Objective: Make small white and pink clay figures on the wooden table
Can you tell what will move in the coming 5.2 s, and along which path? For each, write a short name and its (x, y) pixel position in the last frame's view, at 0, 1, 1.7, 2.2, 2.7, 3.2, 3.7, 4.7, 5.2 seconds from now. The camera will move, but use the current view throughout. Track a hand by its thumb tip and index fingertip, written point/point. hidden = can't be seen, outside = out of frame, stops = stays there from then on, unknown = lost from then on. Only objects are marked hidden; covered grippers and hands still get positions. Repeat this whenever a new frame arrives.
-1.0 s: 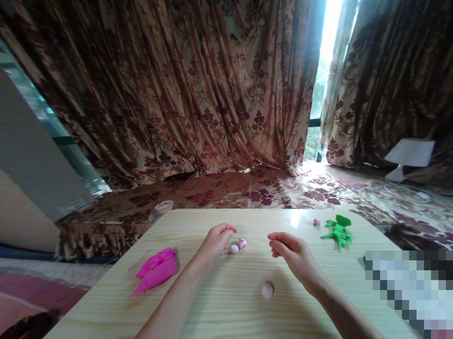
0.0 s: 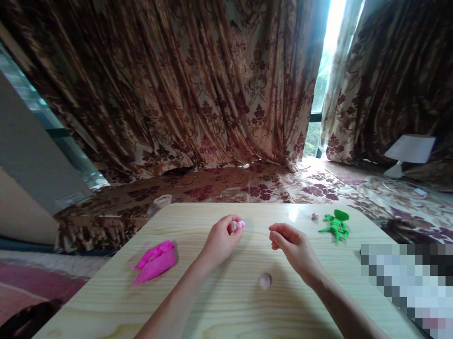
white clay ball with pink spots: (241, 225) (249, 230) (252, 228) (261, 233) (262, 234) (263, 236) (267, 230) stops
plain white clay ball: (234, 226) hidden (250, 286) stops
left hand: (244, 228)/(244, 225) (248, 230)/(251, 232) (248, 230)/(253, 230) (259, 237)/(262, 229) (261, 239)/(264, 231) (263, 239)/(267, 233) (268, 233)/(272, 228) (260, 233)/(264, 227) (263, 235)/(266, 229)
right hand: (272, 231)/(269, 231) outside (270, 236)/(267, 234) (274, 238)/(271, 237) (274, 238)/(271, 239) (272, 238)/(269, 237) (278, 233)/(273, 234) (279, 241)/(268, 227) (279, 246)/(268, 227)

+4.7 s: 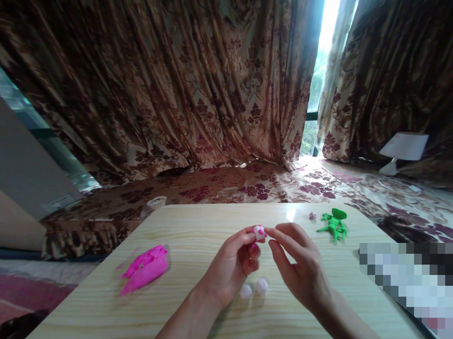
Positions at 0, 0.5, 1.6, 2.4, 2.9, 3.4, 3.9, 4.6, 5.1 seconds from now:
white clay ball with pink spots: (259, 232) (261, 233) (268, 229) (265, 233) (261, 230) (269, 229) (271, 226) (295, 231) (269, 230)
left hand: (255, 236)/(260, 230) (259, 238)/(262, 231) (255, 232)/(268, 241) (261, 237)/(267, 240) (254, 231)/(266, 236) (255, 234)/(264, 238) (256, 239)/(256, 231) (256, 242)/(258, 235) (256, 240)/(261, 236)
right hand: (276, 245)/(264, 230) (276, 250)/(264, 230) (272, 234)/(265, 229) (277, 237)/(271, 230) (275, 240)/(271, 224) (274, 233)/(270, 222) (280, 227)/(271, 219) (297, 235)/(289, 224) (274, 235)/(272, 224)

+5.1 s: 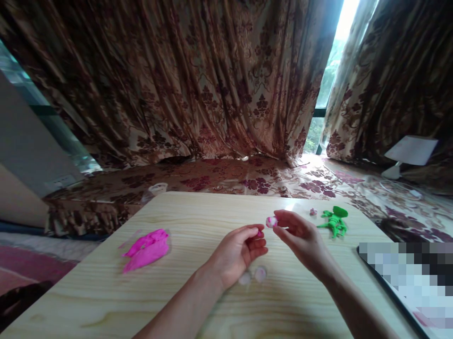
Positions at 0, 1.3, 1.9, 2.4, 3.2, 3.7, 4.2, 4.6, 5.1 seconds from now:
white clay ball with pink spots: (271, 221) (263, 224) (261, 224) (265, 227) (265, 228) (267, 228) (264, 229) (263, 224) (263, 223)
left hand: (258, 230)/(262, 226) (258, 225)/(263, 215) (259, 226)/(264, 219) (264, 229)/(268, 226) (263, 229)/(268, 227) (270, 232)/(268, 222) (269, 231)/(269, 221) (260, 227)/(267, 217) (257, 222)/(268, 217)
right hand: (276, 226)/(274, 216) (283, 233)/(268, 218) (280, 237)/(265, 222) (275, 235)/(269, 228) (280, 237)/(268, 226) (279, 233)/(269, 224) (278, 230)/(269, 225) (282, 227)/(274, 220) (275, 232)/(270, 228)

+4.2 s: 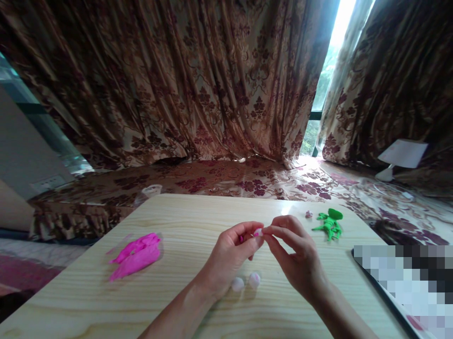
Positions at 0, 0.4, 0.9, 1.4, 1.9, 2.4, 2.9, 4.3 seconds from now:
left hand: (264, 236)/(264, 226) (255, 232)/(262, 222) (252, 227)/(263, 221) (257, 234)/(265, 226) (255, 232)/(260, 221) (251, 229)/(259, 225) (253, 227)/(259, 238) (251, 228)/(258, 223)

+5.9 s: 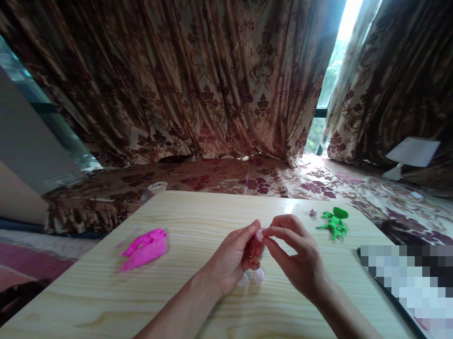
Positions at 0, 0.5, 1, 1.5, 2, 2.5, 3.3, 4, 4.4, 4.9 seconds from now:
white clay ball with pink spots: (260, 235) (263, 233) (265, 226) (264, 229) (262, 231) (251, 221) (253, 219) (254, 219) (284, 229) (292, 227)
left hand: (257, 223)/(261, 244) (258, 225)/(265, 233) (261, 228)/(268, 223) (263, 234)/(272, 229) (264, 232)/(278, 231) (249, 223)/(259, 217) (250, 223)/(256, 214) (259, 222)/(259, 214) (293, 234)/(296, 235) (286, 228)/(293, 217)
right hand: (270, 241)/(262, 233) (274, 238)/(270, 222) (276, 235)/(274, 227) (279, 234)/(272, 228) (275, 236)/(269, 231) (285, 216)/(279, 206) (266, 234)/(261, 231) (282, 222)/(280, 218) (314, 210)/(310, 208) (320, 208)/(315, 205)

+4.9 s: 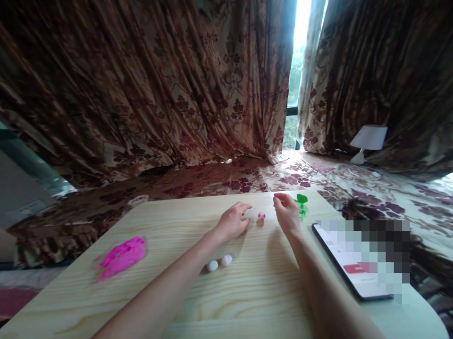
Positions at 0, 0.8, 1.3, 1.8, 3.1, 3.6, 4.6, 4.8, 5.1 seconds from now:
pinkish-white clay ball: (226, 260) (227, 261) (221, 239) (222, 230) (217, 229) (217, 230) (217, 233) stops
left hand: (250, 219)/(257, 208) (225, 263)/(228, 264) (219, 241)/(224, 243) (212, 228)/(219, 227) (208, 230)/(213, 222) (207, 230)/(212, 223) (209, 230)/(215, 228) stops
right hand: (277, 197)/(275, 195) (239, 218)/(237, 216) (233, 226)/(228, 224) (226, 230)/(222, 228) (220, 231)/(215, 234) (220, 231)/(214, 232) (218, 233)/(213, 233) (221, 231)/(217, 231) (221, 231)/(217, 230)

